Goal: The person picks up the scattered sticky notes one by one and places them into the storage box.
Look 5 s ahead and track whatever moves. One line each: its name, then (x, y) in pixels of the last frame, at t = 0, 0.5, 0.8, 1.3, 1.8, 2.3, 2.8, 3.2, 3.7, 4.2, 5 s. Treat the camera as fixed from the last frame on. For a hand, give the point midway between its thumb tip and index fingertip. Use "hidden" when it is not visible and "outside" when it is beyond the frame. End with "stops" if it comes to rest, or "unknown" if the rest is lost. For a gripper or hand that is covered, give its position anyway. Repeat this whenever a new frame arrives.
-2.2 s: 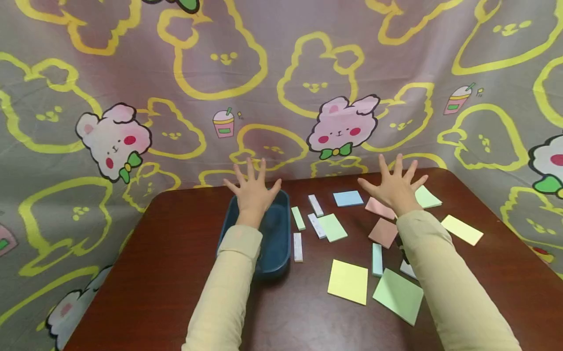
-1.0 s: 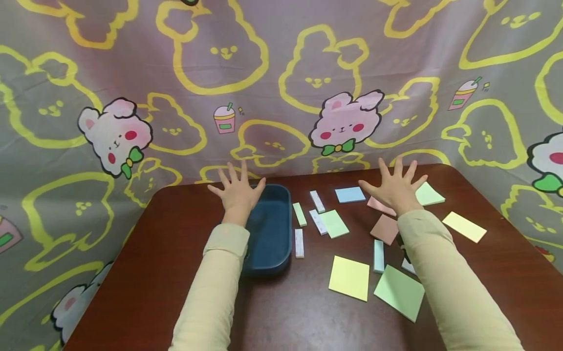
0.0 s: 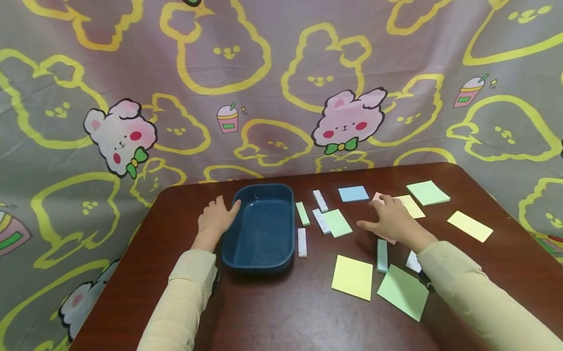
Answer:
dark blue storage box: (261, 228) (261, 228) (261, 228) (262, 227) (261, 228) (261, 227) (261, 227) (259, 231) (261, 241) (261, 250) (263, 255)
large yellow square sticky note pad: (353, 277) (353, 277) (353, 277) (352, 277) (353, 277) (352, 276) (347, 274) (323, 248) (297, 226) (278, 230) (264, 231)
left hand: (228, 200) (233, 216) (233, 217) (232, 215) (233, 216) (232, 216) (232, 216) (232, 220) (231, 229) (230, 239) (231, 244)
right hand: (364, 215) (355, 260) (356, 273) (357, 276) (359, 276) (357, 274) (349, 266) (329, 243) (306, 223) (285, 225) (270, 233)

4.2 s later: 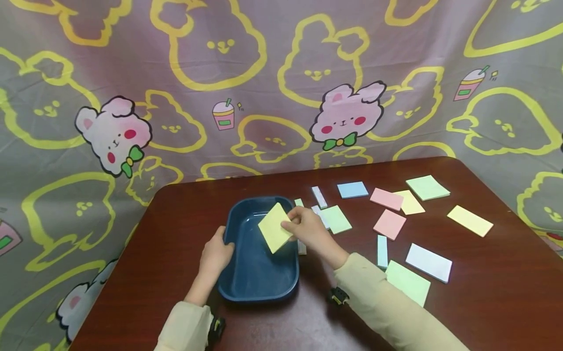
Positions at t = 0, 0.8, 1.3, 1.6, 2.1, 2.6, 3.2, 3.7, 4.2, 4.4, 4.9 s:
large yellow square sticky note pad: (276, 228) (262, 229) (256, 228) (253, 227) (254, 231) (254, 237) stops
right hand: (284, 224) (268, 231) unknown

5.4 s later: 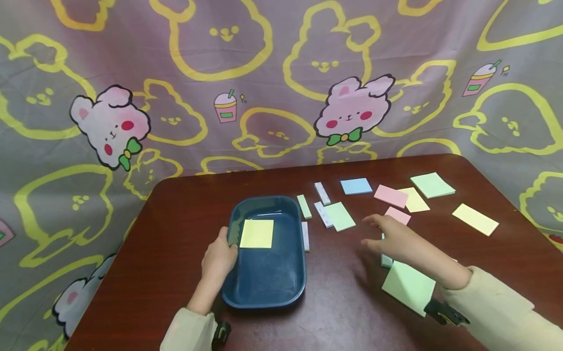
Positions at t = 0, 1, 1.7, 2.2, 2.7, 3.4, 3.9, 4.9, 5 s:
large green square sticky note pad: (409, 286) (408, 287) (406, 290) (407, 284) (404, 281) (351, 235) (301, 220) (249, 224) (250, 224)

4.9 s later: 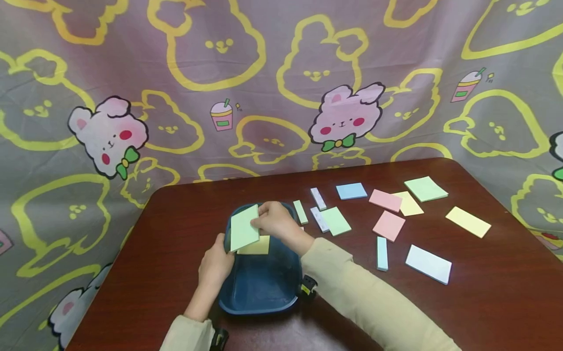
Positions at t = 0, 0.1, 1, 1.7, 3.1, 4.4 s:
large green square sticky note pad: (245, 228) (245, 228) (249, 230) (251, 234) stops
right hand: (257, 222) (259, 222) (263, 224) (266, 223) (268, 231) (268, 232)

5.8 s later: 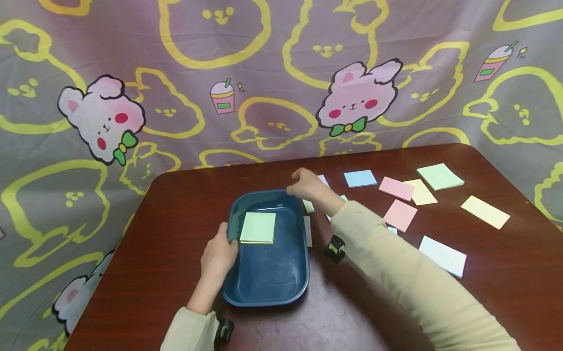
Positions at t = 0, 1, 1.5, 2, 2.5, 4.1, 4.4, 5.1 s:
thick green square sticky note pad: (441, 176) (441, 176) (438, 177) (440, 177) (442, 180) (444, 180) (440, 180) (416, 158)
right hand: (291, 184) (435, 171) (447, 183) (450, 182) (450, 188) (463, 184) (459, 183) (428, 159)

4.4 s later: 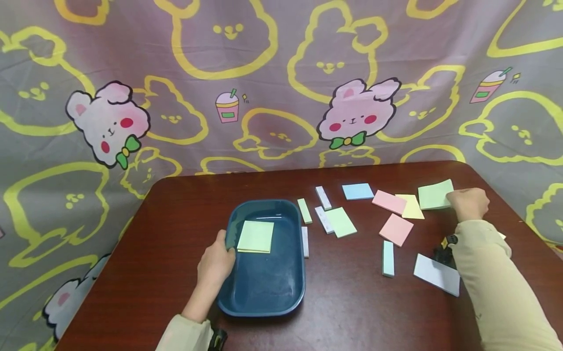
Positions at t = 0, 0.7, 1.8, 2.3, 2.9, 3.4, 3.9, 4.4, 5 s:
thick green square sticky note pad: (436, 194) (414, 171) (314, 187) (286, 200) (266, 216) (260, 226) (256, 231) stops
right hand: (455, 198) (425, 174) (325, 182) (296, 195) (274, 217) (267, 217) (265, 225) (267, 231) (267, 231)

